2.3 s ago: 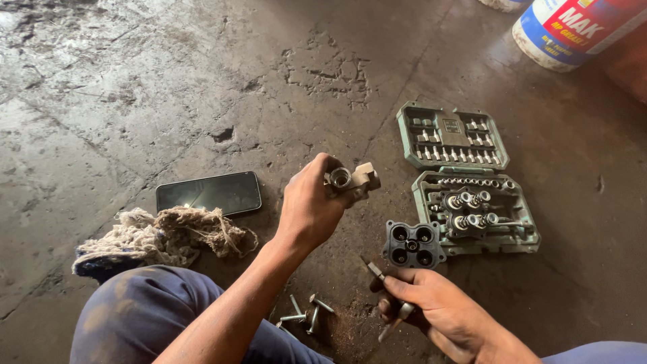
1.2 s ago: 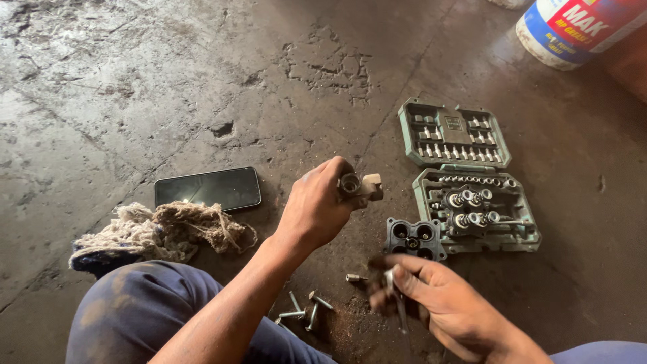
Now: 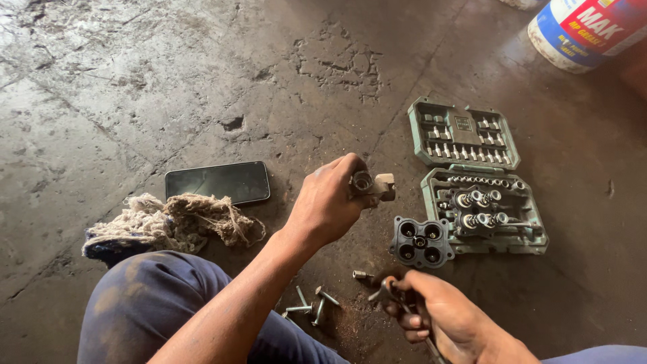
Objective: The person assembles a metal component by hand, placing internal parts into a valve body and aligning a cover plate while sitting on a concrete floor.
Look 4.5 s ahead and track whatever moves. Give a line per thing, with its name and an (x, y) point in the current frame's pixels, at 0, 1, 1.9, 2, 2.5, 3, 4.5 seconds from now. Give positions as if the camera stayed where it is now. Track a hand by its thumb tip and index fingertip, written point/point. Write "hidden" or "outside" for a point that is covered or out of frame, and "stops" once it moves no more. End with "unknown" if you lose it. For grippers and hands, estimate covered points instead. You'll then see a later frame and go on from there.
metal valve body: (370, 186) (371, 188) (381, 200) (392, 209) (400, 225) (402, 230) (414, 218)
ratchet wrench: (417, 322) hidden (426, 312) stops
long chrome socket bit: hidden (381, 306) (412, 239) (421, 231) (424, 232) (426, 235) (489, 226)
left hand: (375, 192)/(356, 176) (377, 199)/(361, 176) (387, 208)/(378, 190) (395, 216)/(385, 202) (404, 235)/(397, 220) (402, 235)/(394, 220) (389, 231)/(392, 195)
right hand: (400, 283)/(388, 292) (394, 322)/(386, 294) (414, 255)/(413, 233) (417, 243)/(424, 217) (415, 238)/(418, 214) (411, 240)/(413, 215) (510, 242)/(525, 226)

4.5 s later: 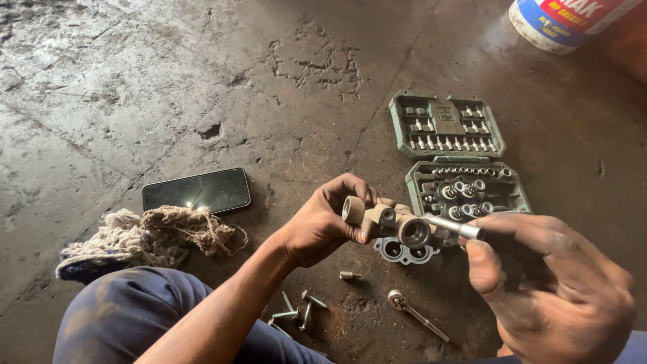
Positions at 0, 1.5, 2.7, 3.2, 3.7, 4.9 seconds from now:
metal valve body: (389, 221) (399, 185) (394, 228) (395, 226) (394, 227) (388, 218)
long chrome socket bit: (453, 226) hidden (419, 237) (406, 232) (405, 230) (426, 219)
left hand: (366, 236)/(366, 199) (378, 253)/(416, 251) (395, 243)/(398, 211) (394, 241)/(393, 181) (394, 233)/(397, 192) (397, 237)/(401, 195)
right hand: (473, 242)/(488, 225) (432, 220)/(398, 226) (406, 241)/(431, 204) (403, 248)/(419, 194) (405, 241)/(411, 217) (428, 228)/(433, 211)

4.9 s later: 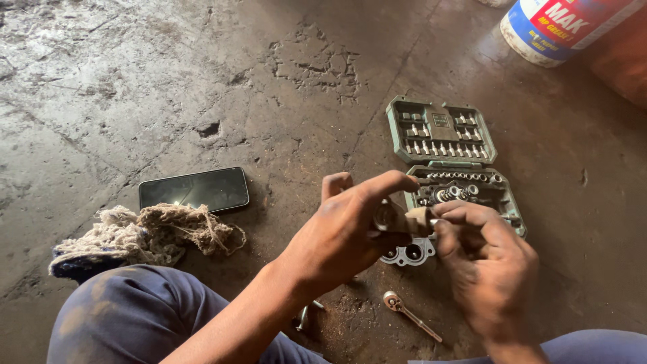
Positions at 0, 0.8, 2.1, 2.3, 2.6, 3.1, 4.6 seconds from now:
metal valve body: (397, 219) (342, 228) (372, 236) (372, 237) (371, 236) (371, 234) (374, 194)
long chrome socket bit: (435, 221) (425, 222) (401, 235) (396, 236) (396, 236) (397, 229) hidden
left hand: (406, 238)/(412, 196) (377, 227)/(398, 178) (354, 238)/(353, 239) (355, 238)/(350, 240) (357, 239)/(350, 241) (353, 236)/(349, 238) (357, 213)/(346, 200)
right hand: (438, 230)/(442, 214) (449, 224)/(452, 208) (416, 236)/(419, 222) (405, 239)/(409, 223) (406, 239)/(409, 222) (407, 237)/(409, 222) (351, 289)/(346, 268)

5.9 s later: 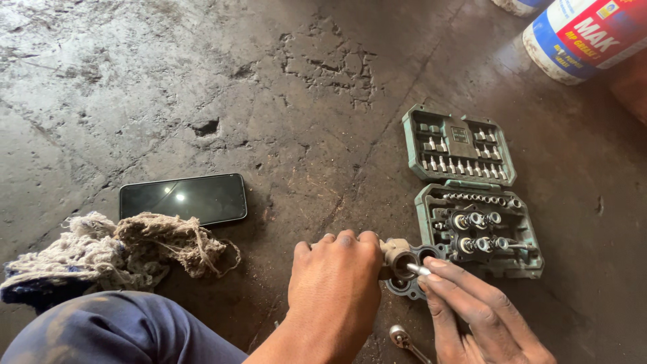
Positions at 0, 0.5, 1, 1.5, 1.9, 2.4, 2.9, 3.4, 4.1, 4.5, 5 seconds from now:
metal valve body: (392, 257) (394, 258) (394, 255) (392, 252) (395, 255) (384, 256) (384, 257) (385, 254) (383, 255) (384, 241) (398, 225)
long chrome socket bit: (419, 270) (416, 273) (416, 274) (423, 274) (417, 276) (405, 273) (403, 271) (403, 265) (403, 264) (449, 251) (439, 266)
left hand: (366, 271)/(362, 267) (362, 284)/(362, 259) (365, 276)/(366, 259) (362, 273)/(362, 259) (367, 275)/(364, 260) (355, 277)/(357, 249) (356, 281)/(357, 264) (357, 268)/(360, 265) (356, 270)/(360, 268) (380, 237)/(366, 252) (385, 246)/(389, 207)
right hand: (426, 288)/(433, 275) (416, 288)/(420, 274) (418, 287)/(423, 264) (423, 286)/(435, 265) (418, 287)/(425, 266) (406, 288)/(412, 259) (402, 281)/(414, 258) (416, 282)/(413, 256) (414, 277)/(415, 253) (465, 262)/(478, 247) (459, 267)/(466, 253)

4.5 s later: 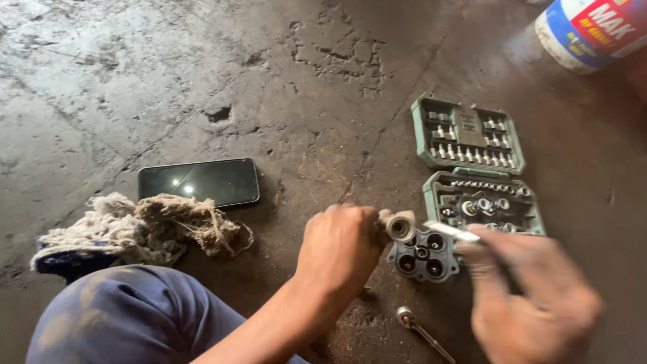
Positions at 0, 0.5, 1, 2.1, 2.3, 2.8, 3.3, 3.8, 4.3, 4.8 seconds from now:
metal valve body: (388, 225) (403, 208) (400, 200) (410, 221) (417, 230) (427, 246) (426, 258) (427, 259) (426, 260) (421, 258)
long chrome socket bit: (452, 232) (442, 249) (431, 253) hidden hidden hidden hidden hidden hidden hidden
left hand: (385, 222)/(371, 237) (390, 229)/(394, 190) (410, 222)/(400, 177) (409, 217)/(396, 192) (416, 228)/(409, 194) (429, 244)/(420, 208) (430, 263)/(395, 193) (427, 263)/(390, 200) (428, 262)/(395, 218) (426, 257)/(398, 228)
right hand: (467, 242)/(480, 228) (461, 249)/(469, 237) (444, 252)/(455, 241) (456, 251)/(468, 244) (462, 257)/(469, 246) (487, 256)/(476, 245) (487, 255)/(467, 252) (486, 249)/(464, 248) stops

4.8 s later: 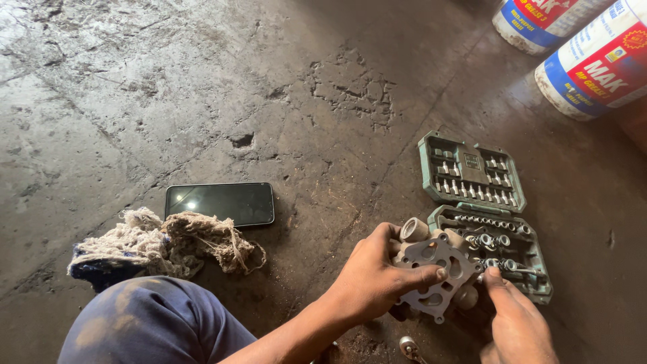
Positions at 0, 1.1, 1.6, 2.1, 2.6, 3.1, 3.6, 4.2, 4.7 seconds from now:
metal valve body: (433, 274) (444, 312) (440, 308) (440, 311) (437, 309) (438, 311) (435, 309) (440, 282) (438, 273)
long chrome socket bit: hidden (444, 224) (429, 247) (428, 253) (423, 252) (428, 255) (436, 252) (470, 211) (465, 212)
left hand: (439, 271)/(412, 244) (454, 311)/(423, 281) (448, 304)/(416, 267) (448, 307)/(418, 265) (446, 308)/(416, 258) (446, 308)/(416, 262) (445, 310)/(413, 263) (438, 274)/(431, 255) (433, 260)/(433, 260)
right hand: (494, 269)/(471, 271) (457, 204)/(448, 201) (434, 238)/(425, 237) (426, 243)/(419, 239) (429, 245)/(422, 244) (431, 238)/(424, 249) (431, 244)/(426, 241) (488, 188)/(482, 194) (482, 191)/(474, 199)

